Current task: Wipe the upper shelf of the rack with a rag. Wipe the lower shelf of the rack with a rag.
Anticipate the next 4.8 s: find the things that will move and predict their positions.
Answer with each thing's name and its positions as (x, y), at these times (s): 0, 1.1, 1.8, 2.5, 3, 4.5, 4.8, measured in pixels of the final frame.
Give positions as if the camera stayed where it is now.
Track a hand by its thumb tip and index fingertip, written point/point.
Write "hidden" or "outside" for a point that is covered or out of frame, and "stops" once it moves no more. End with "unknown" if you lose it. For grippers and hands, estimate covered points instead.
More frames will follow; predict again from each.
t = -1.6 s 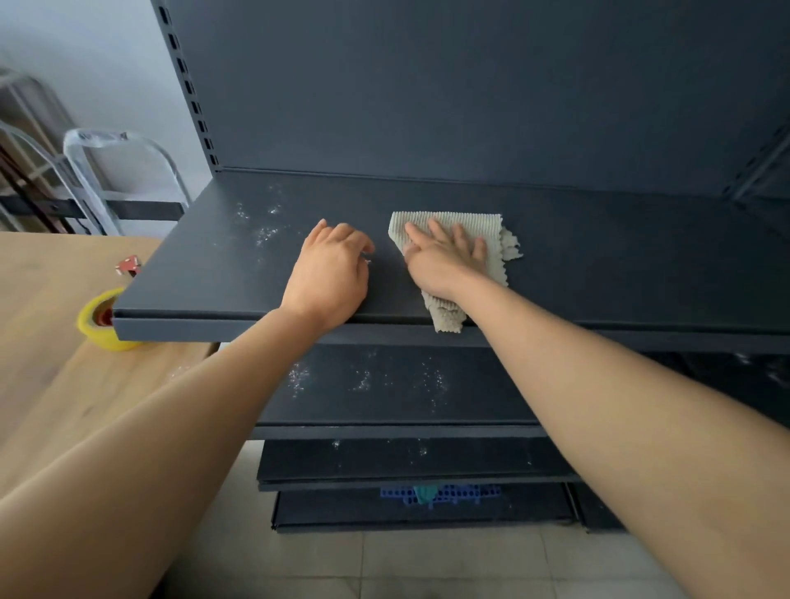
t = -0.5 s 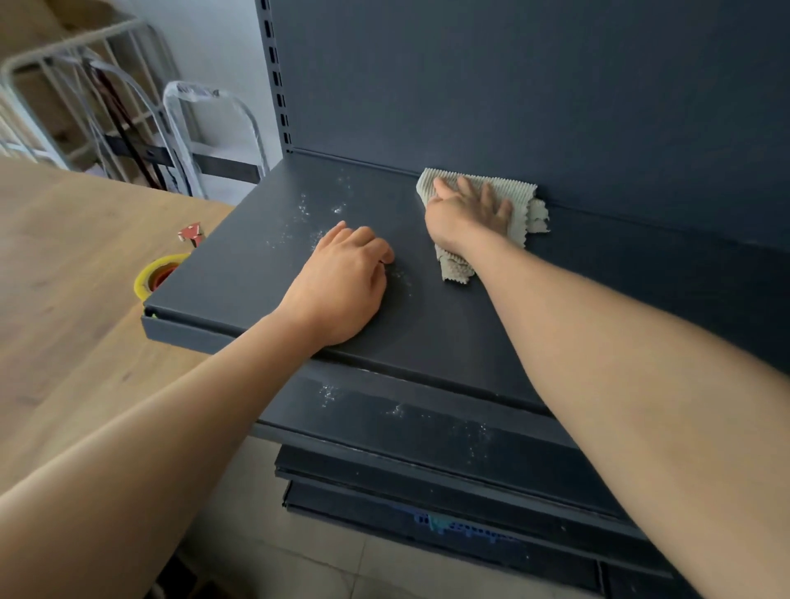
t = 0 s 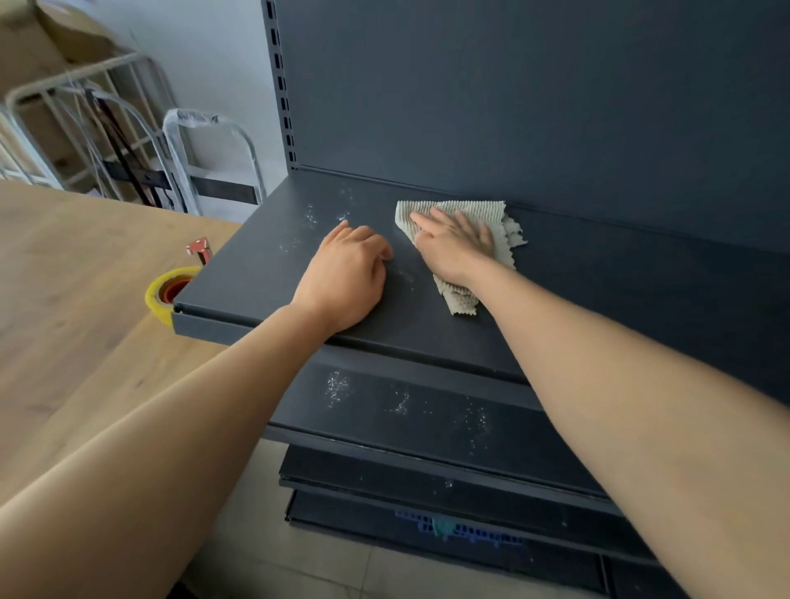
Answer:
beige ribbed rag: (459, 245) (404, 231) (390, 231) (382, 261) (357, 212) (287, 276) (283, 283)
left hand: (368, 254)/(381, 254) (306, 246)/(325, 246) (298, 247)/(318, 247) (249, 244)/(261, 240) (253, 241)/(264, 240) (307, 278)/(300, 234) (306, 286)/(312, 255)
right hand: (426, 232)/(414, 210) (368, 213)/(370, 191) (356, 217)/(352, 197) (343, 242)/(343, 216) (319, 198)/(317, 179) (360, 240)/(367, 232) (353, 244)/(352, 275)

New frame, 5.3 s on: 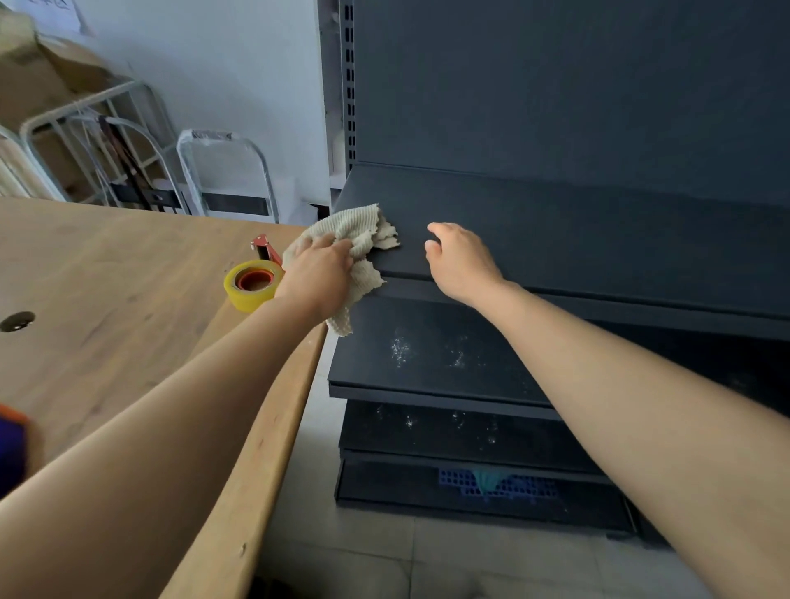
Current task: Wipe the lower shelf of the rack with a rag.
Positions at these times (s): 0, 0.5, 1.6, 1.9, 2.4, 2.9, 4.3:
beige ribbed rag: (344, 253) (445, 267) (407, 373) (404, 375) (403, 373) (400, 370) (425, 343)
left hand: (345, 254)/(347, 246) (446, 293)/(454, 270) (432, 374)/(413, 361) (426, 367)/(408, 344) (421, 363)/(409, 339) (423, 363)/(407, 339) (441, 333)/(432, 313)
right hand: (434, 236)/(432, 221) (520, 268)/(522, 266) (467, 373)/(466, 347) (453, 373)/(455, 346) (442, 387)/(446, 356) (444, 382)/(448, 356) (469, 347)/(469, 325)

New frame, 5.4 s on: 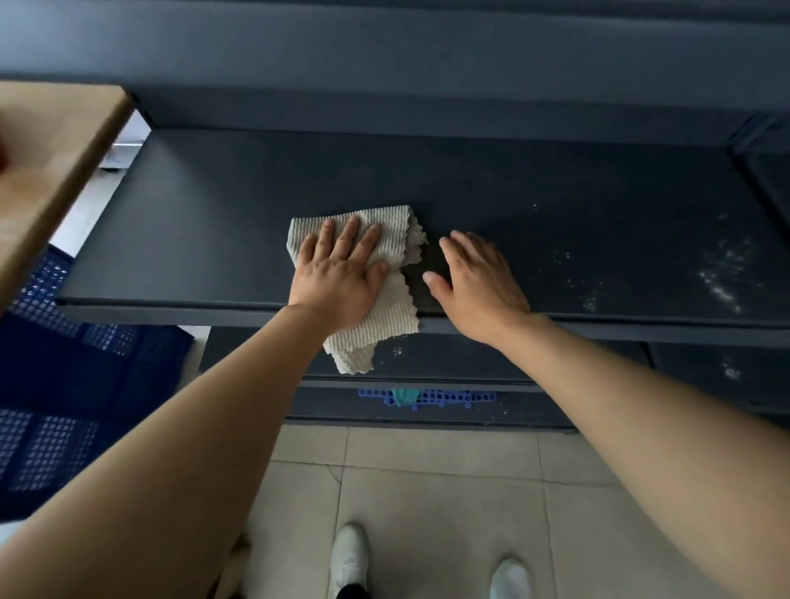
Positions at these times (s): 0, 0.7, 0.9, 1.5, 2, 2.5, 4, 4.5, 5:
beige ribbed rag: (359, 278) (418, 275) (450, 275) (423, 271) (379, 230) (506, 239) (569, 261) (572, 257) (626, 277)
left hand: (384, 258)/(375, 218) (449, 257)/(426, 218) (481, 257)/(460, 218) (450, 249)/(438, 211) (405, 213)/(386, 181) (540, 224)/(523, 188) (602, 239)/(585, 206) (611, 244)/(588, 209) (668, 261)/(633, 223)
right hand: (427, 271)/(443, 233) (493, 276)/(488, 231) (514, 274)/(514, 230) (478, 253)/(474, 223) (448, 242)/(451, 215) (599, 242)/(600, 218) (639, 266)/(638, 240) (668, 263)/(667, 237) (769, 270)/(768, 238)

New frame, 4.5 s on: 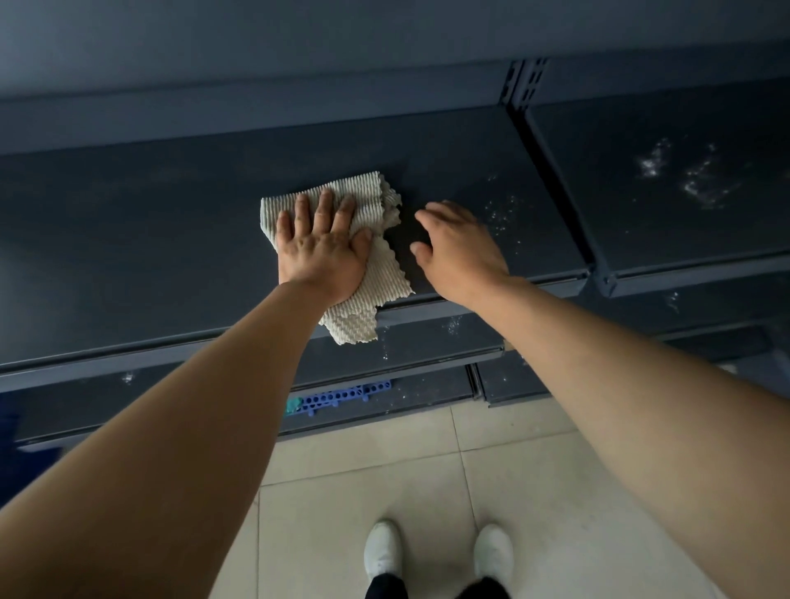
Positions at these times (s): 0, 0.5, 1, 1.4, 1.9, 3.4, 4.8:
beige ribbed rag: (337, 247) (391, 258) (466, 248) (473, 224) (506, 202) (515, 239) (663, 200)
left hand: (365, 227)/(346, 193) (421, 235)/(390, 201) (498, 222)/(465, 187) (504, 199)/(477, 167) (543, 180)/(521, 150) (551, 225)/(531, 186) (709, 187)/(675, 156)
right hand: (415, 238)/(421, 210) (514, 227)/(517, 194) (547, 237)/(543, 201) (554, 225)/(552, 196) (577, 219)/(583, 197) (600, 225)/(596, 199) (750, 209)/(756, 168)

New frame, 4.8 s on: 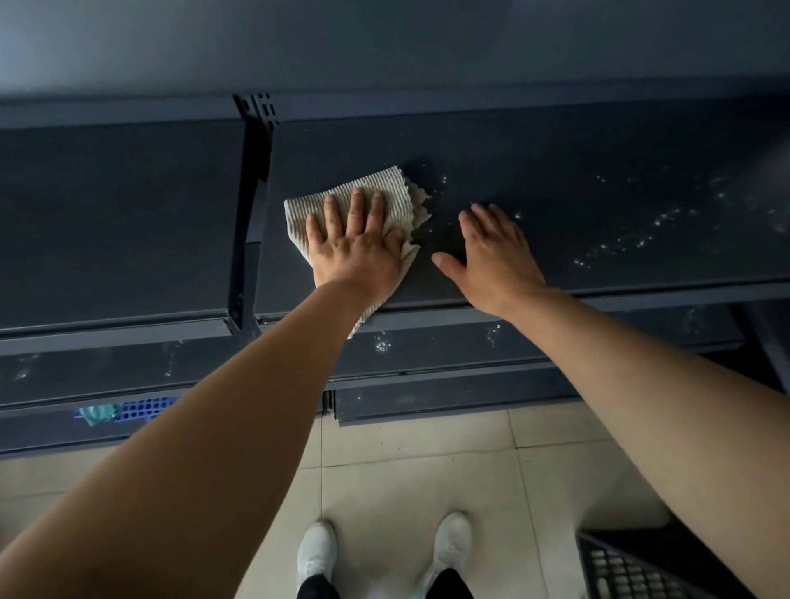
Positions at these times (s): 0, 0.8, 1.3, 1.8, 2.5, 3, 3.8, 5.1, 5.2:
beige ribbed rag: (355, 235) (397, 191) (432, 222) (350, 248) (399, 235) (455, 187) (481, 230) (612, 224) (603, 214)
left hand: (395, 225)/(376, 188) (438, 179)/(423, 148) (468, 216)/(459, 180) (388, 236)/(369, 199) (442, 227)/(419, 188) (496, 176)/(479, 145) (517, 225)/(501, 184) (659, 216)/(628, 178) (648, 206)/(618, 170)
right hand: (436, 251)/(465, 206) (459, 232)/(487, 189) (470, 267)/(497, 193) (448, 278)/(472, 198) (478, 258)/(504, 191) (545, 214)/(559, 167) (584, 246)/(601, 186) (688, 278)/(716, 195) (689, 278)/(718, 193)

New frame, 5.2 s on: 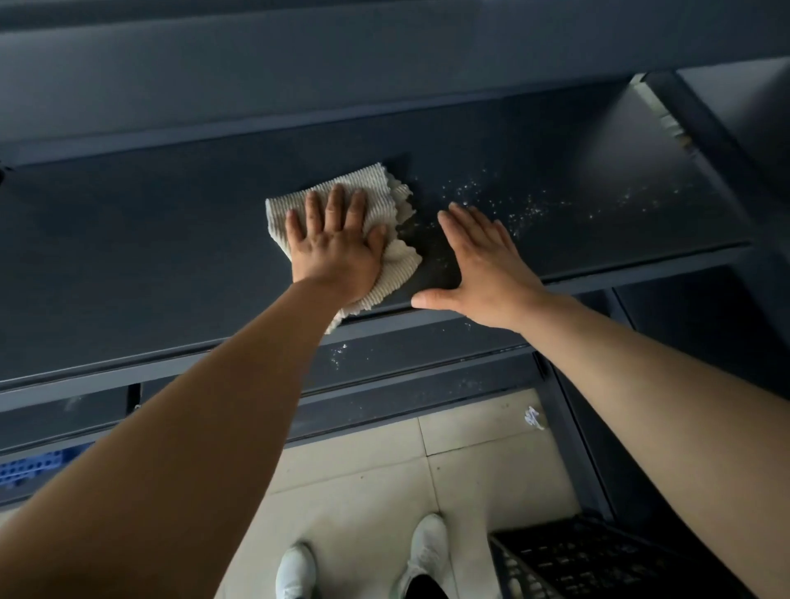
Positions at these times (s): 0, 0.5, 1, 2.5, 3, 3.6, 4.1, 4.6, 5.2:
beige ribbed rag: (346, 235) (350, 225) (350, 259) (442, 232) (409, 245) (542, 207) (595, 195) (572, 214) (660, 196)
left hand: (381, 223)/(358, 187) (388, 211)/(360, 178) (390, 252)/(367, 210) (477, 224)/(462, 184) (449, 236)/(417, 197) (589, 200)/(561, 161) (641, 190)/(620, 151) (620, 211)/(597, 169) (720, 197)/(706, 156)
right hand: (410, 297)/(441, 203) (418, 295)/(450, 206) (418, 295)/(447, 231) (528, 230)/(536, 192) (511, 234)/(519, 189) (614, 204)/(628, 168) (687, 204)/(701, 175) (658, 208)/(675, 178) (750, 202)/(750, 179)

